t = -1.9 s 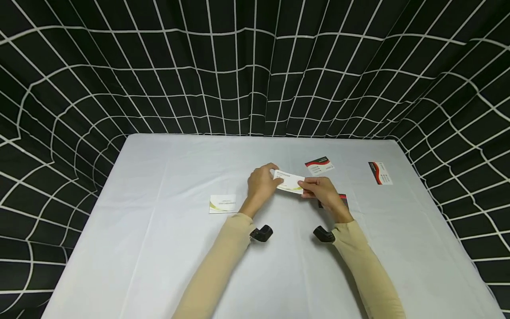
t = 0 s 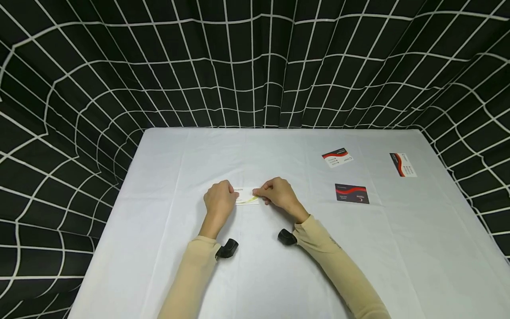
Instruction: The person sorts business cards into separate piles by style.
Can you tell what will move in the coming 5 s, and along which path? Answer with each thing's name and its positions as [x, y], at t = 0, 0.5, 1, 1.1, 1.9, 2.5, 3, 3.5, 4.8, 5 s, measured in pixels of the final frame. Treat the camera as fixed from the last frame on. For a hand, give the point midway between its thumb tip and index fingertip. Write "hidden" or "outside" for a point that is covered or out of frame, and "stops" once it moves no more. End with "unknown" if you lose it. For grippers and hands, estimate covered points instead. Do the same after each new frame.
dark gray business card with red wave: [352, 193] [347, 192] [356, 194] [356, 195] [290, 195] [287, 196] [291, 196] [289, 199] [289, 199] hidden
white business card with red and black band: [337, 158] [337, 158] [337, 158] [337, 158] [337, 158] [337, 158] [337, 158] [337, 158] [295, 192] [289, 195]
left hand: [240, 194] [306, 187] [353, 194] [351, 193] [287, 188] [284, 191] [289, 189] [324, 176] [291, 185] [285, 188]
right hand: [263, 195] [341, 187] [363, 194] [362, 191] [308, 199] [305, 200] [320, 179] [344, 158] [314, 194] [309, 197]

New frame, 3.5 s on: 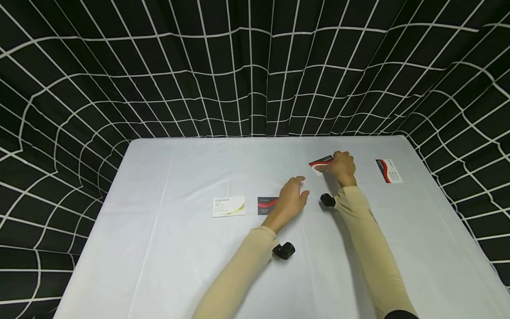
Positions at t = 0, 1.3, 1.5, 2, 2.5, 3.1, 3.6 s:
white business card with red and black band: [324, 165] [281, 200] [275, 204] stops
left hand: [310, 184] [277, 194] [271, 197] [269, 199] [272, 202] [320, 201] [348, 202]
right hand: [330, 165] [300, 202] [295, 205] [293, 207] [294, 206] [369, 173] [396, 176]

